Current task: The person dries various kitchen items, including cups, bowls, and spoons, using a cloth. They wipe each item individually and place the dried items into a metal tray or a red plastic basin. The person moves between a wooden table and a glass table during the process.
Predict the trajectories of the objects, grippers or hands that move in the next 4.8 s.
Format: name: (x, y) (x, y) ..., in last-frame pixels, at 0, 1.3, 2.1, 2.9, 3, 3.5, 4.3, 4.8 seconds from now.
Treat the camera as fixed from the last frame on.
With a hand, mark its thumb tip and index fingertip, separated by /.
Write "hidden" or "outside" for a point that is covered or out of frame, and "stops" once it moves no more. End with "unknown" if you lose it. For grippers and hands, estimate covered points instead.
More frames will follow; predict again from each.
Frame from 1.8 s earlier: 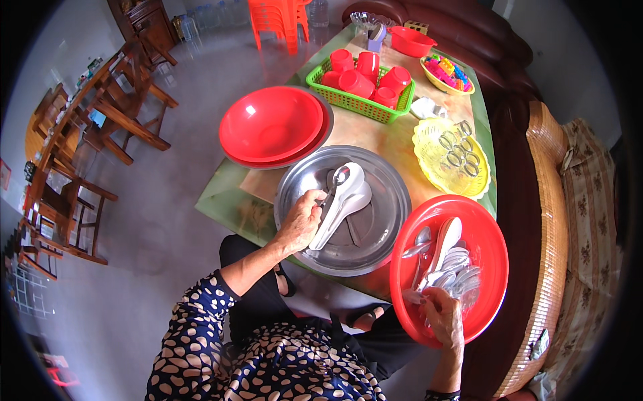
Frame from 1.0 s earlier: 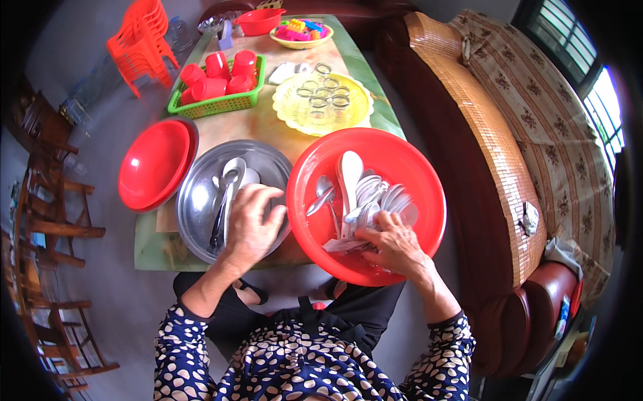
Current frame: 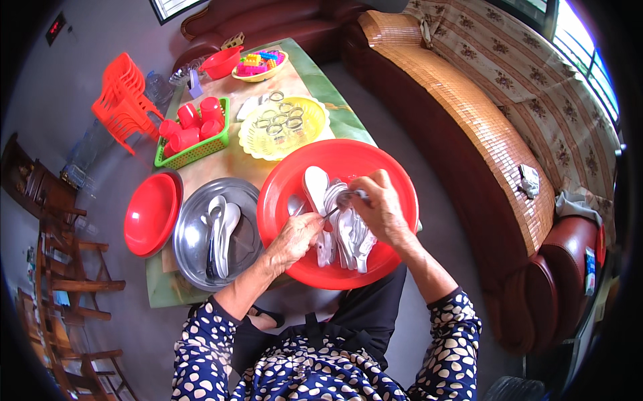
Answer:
small grey cloth: (351, 197) (315, 193) (312, 195) (322, 203) (307, 191) (343, 223) (303, 206) (325, 206)
small metal spoon: (330, 214) (309, 204) (305, 205) (306, 204) (302, 199) (297, 198) (296, 199) (315, 197)
left hand: (321, 218)/(328, 231) (310, 210)/(313, 204) (295, 194)/(317, 200) (301, 197)/(310, 198) (297, 194)/(311, 195) (296, 198)/(304, 189) (297, 192)/(311, 188) (316, 189)/(324, 185)
right hand: (353, 199)/(354, 186) (321, 210)/(317, 189) (310, 204)/(310, 192) (321, 211)/(323, 198) (310, 200)/(308, 184) (347, 230)/(340, 226) (305, 217)/(304, 202) (318, 211)/(321, 207)

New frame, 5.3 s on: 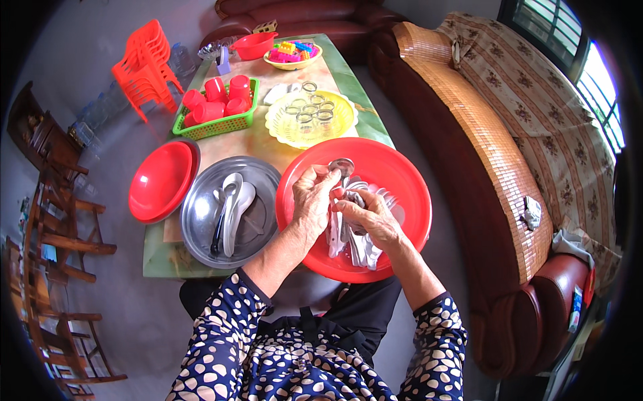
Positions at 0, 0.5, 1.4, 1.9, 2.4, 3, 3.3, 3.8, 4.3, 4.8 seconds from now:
small grey cloth: (353, 203) (343, 215) (365, 219) (368, 216) (372, 218) (374, 212) (377, 211) (358, 182) (350, 221) (357, 194)
small metal spoon: (340, 178) (325, 172) (225, 196) (220, 205) stops
white plastic rice paddle: (336, 180) (336, 180) (336, 180) (336, 180) (336, 180) (334, 187) (329, 183) (347, 197) (334, 198) (348, 208)
left hand: (335, 170)/(329, 171) (316, 158)/(313, 160) (245, 210)/(247, 214) (229, 220)/(224, 225) (272, 217)/(266, 209) (336, 208)/(327, 207) (328, 201)/(325, 202) (344, 217)/(344, 224) (342, 231)/(345, 235) (346, 227)/(343, 229)
right hand: (341, 203)/(337, 201) (331, 220)/(332, 219) (353, 226)/(353, 224) (358, 218)/(359, 220) (375, 229)/(375, 202) (375, 224)/(369, 216) (378, 224)/(373, 212) (363, 191)/(359, 171) (358, 224)/(352, 215) (367, 206)/(364, 196)

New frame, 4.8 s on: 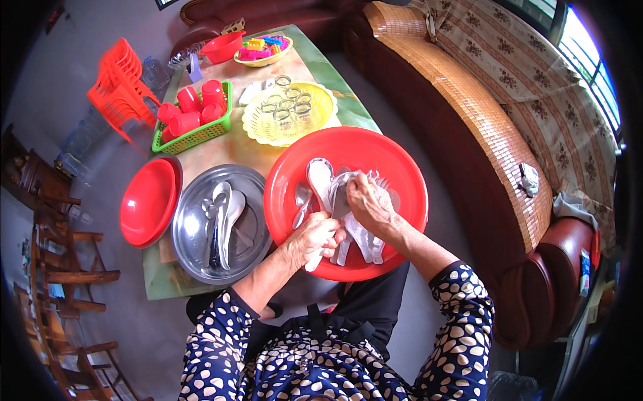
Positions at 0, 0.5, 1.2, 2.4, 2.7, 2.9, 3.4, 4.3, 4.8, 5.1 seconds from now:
small grey cloth: (347, 185) (345, 211) (340, 217) (335, 202) (354, 224) (353, 209) (327, 165) (353, 155) (345, 154) (351, 191)
white plastic rice paddle: (339, 203) (321, 187) (316, 191) (313, 161) (307, 160) (316, 163) (320, 159) (334, 179) (334, 185) (321, 173)
left hand: (340, 222)/(337, 224) (340, 228)/(344, 230) (333, 235)/(331, 239) (319, 168)/(329, 164) (313, 170)/(323, 167) (316, 176)/(312, 160) (320, 177)/(329, 185) (333, 187)/(340, 209) (328, 192)/(343, 202) (320, 189)/(327, 184)
right hand: (358, 196)/(354, 186) (351, 219)/(347, 214) (347, 222)/(345, 214) (339, 214)/(337, 195) (364, 229)/(361, 223) (360, 223)/(354, 212) (330, 180)/(327, 153) (361, 176)/(354, 148) (362, 174)/(349, 146) (364, 207)/(354, 195)

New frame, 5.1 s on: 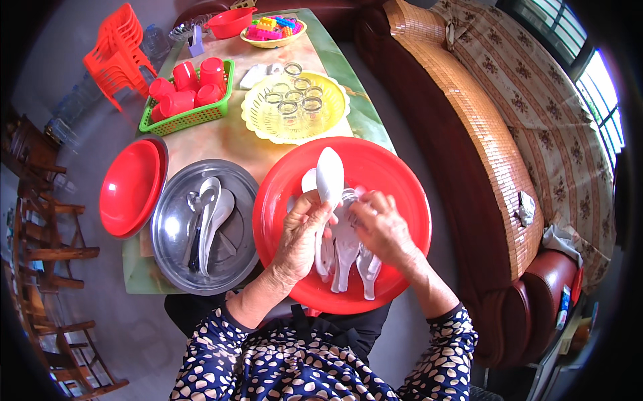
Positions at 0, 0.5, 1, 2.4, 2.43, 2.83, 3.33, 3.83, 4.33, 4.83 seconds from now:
small grey cloth: (355, 206) (330, 180) (335, 201) (333, 214) (331, 216) (345, 242) (352, 251) stops
white plastic rice paddle: (328, 185) (329, 187) (322, 179) (327, 181) (325, 182) (328, 180) (383, 190) (419, 187) (397, 187) (198, 198)
left hand: (324, 203)/(332, 197) (328, 210)/(330, 194) (315, 193)/(320, 181) (305, 180)/(339, 179) (304, 179)/(337, 178) (303, 174)/(333, 171) (363, 222)/(370, 226) (343, 227)/(343, 219) (362, 243)/(357, 239) (200, 238)/(197, 246)
right hand: (365, 224)/(357, 210) (347, 197)/(338, 175) (339, 213)/(334, 197) (335, 227)/(330, 207) (335, 231)/(329, 211) (356, 258)/(350, 231) (407, 171)/(398, 178) (447, 173)/(439, 185) (428, 168)/(416, 179) (383, 197)/(375, 199)

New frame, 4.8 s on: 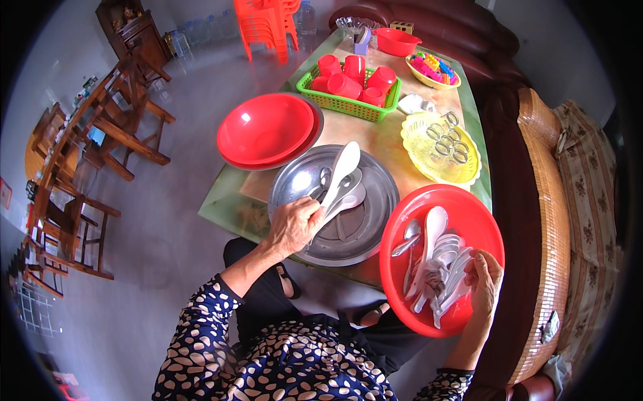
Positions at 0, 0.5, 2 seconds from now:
small grey cloth: (433, 278) (433, 278) (449, 268)
white plastic rice paddle: (340, 175) (326, 183) (326, 183)
large white serving spoon: (432, 234) (432, 234) (443, 220)
left hand: (325, 209)/(316, 214) (315, 211)/(308, 184) (440, 236)/(434, 233)
right hand: (481, 253)/(472, 253) (452, 271)/(453, 261) (445, 274)/(450, 263)

